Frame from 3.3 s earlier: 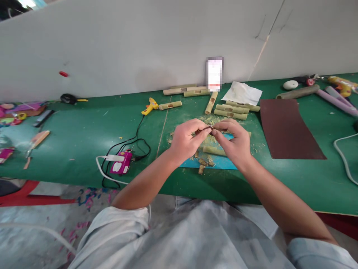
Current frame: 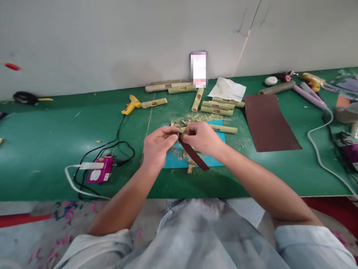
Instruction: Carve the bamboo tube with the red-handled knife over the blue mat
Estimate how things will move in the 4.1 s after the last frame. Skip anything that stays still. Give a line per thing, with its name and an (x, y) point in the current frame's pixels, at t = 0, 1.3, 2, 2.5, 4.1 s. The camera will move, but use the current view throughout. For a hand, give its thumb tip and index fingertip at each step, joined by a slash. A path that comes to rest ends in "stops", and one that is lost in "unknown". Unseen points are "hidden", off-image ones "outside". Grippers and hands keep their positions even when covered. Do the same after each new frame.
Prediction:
narrow brown sandpaper strip: (192, 153) (187, 142) (186, 148) (193, 144) (158, 133)
left hand: (178, 136)/(177, 130) (185, 141)/(183, 146) (184, 142)/(179, 152) (184, 143)/(186, 136) (155, 127)/(163, 132)
right hand: (183, 138)/(189, 142) (190, 146)/(193, 150) (187, 151)/(191, 156) (193, 148)/(194, 152) unknown

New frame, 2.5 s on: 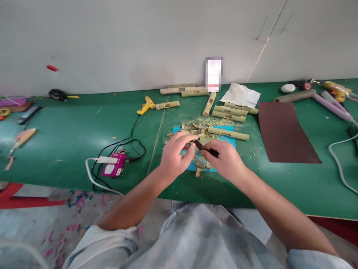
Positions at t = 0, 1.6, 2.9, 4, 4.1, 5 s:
narrow brown sandpaper strip: (205, 148) (171, 134) (192, 152) hidden hidden (197, 157)
green bamboo tube with a notch: (219, 155) (219, 155) (212, 154) (212, 156) stops
left hand: (196, 146)/(198, 139) (168, 129)/(175, 133) (200, 153)/(202, 152) (199, 157)/(203, 158) stops

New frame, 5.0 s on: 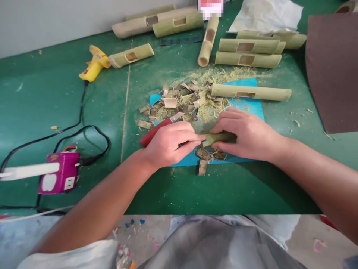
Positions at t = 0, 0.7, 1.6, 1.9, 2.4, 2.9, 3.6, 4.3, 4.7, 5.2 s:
narrow brown sandpaper strip: (200, 142) (193, 136) (193, 140) (192, 141) hidden hidden (202, 139) (202, 137) stops
green bamboo tube with a notch: (225, 137) (228, 135) (226, 137) (225, 138) (228, 135) (226, 135) (227, 135) (228, 132) (226, 131) (223, 129)
right hand: (215, 143)/(217, 138) (216, 142)/(220, 138) (215, 142)/(222, 138) (215, 143)/(222, 138) (215, 141)/(222, 139) (215, 141)/(220, 139) (216, 141)/(219, 138) (216, 141)/(217, 137) (216, 139)/(214, 137) (216, 136)/(212, 135)

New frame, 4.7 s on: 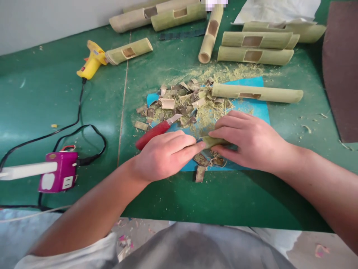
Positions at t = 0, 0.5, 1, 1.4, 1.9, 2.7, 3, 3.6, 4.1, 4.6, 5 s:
green bamboo tube with a notch: (223, 142) (223, 139) (224, 139) (225, 138) (227, 139) (230, 136) (230, 137) (229, 138) (230, 136) (226, 139) (229, 137)

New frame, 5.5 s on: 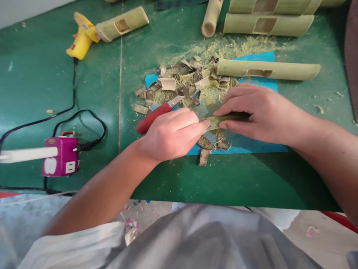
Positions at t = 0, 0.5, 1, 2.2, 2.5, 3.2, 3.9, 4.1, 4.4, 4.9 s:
green bamboo tube with a notch: (233, 119) (240, 115) (225, 122) (228, 125) (224, 122) stops
left hand: (206, 131)/(210, 130) (205, 119)/(211, 114) (206, 112)/(207, 111) (201, 106)/(204, 102) (217, 128)/(221, 122) (214, 126)/(222, 119) (204, 111)/(208, 107) (204, 110)/(208, 108) (205, 113)/(210, 109) (211, 119)/(217, 113)
right hand: (224, 125)/(220, 125) (247, 122)/(252, 120) (227, 132)/(238, 133) (230, 136)/(239, 134) (229, 136)/(240, 139) stops

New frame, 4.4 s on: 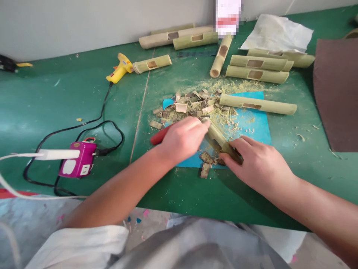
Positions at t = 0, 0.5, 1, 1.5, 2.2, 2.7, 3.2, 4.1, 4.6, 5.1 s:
narrow brown sandpaper strip: hidden hidden hidden hidden hidden (207, 123) (205, 122) (199, 125) (198, 126) (196, 126)
left hand: (207, 133)/(211, 130) (211, 138)/(216, 133) (215, 145)/(220, 139) (211, 141)/(218, 136) (207, 134)/(213, 130) (204, 125)/(206, 123) (206, 128)/(209, 128) (200, 126)/(204, 121) (197, 128)/(203, 123) (196, 128)/(201, 122)
right hand: (226, 153)/(235, 156) (226, 152)/(235, 156) (226, 153)/(234, 157) (226, 153)/(236, 157) (225, 152)/(236, 157) (225, 153)/(236, 156) (225, 154)/(235, 156) (226, 154)/(234, 153) (227, 149)/(233, 142) (227, 148)/(231, 140)

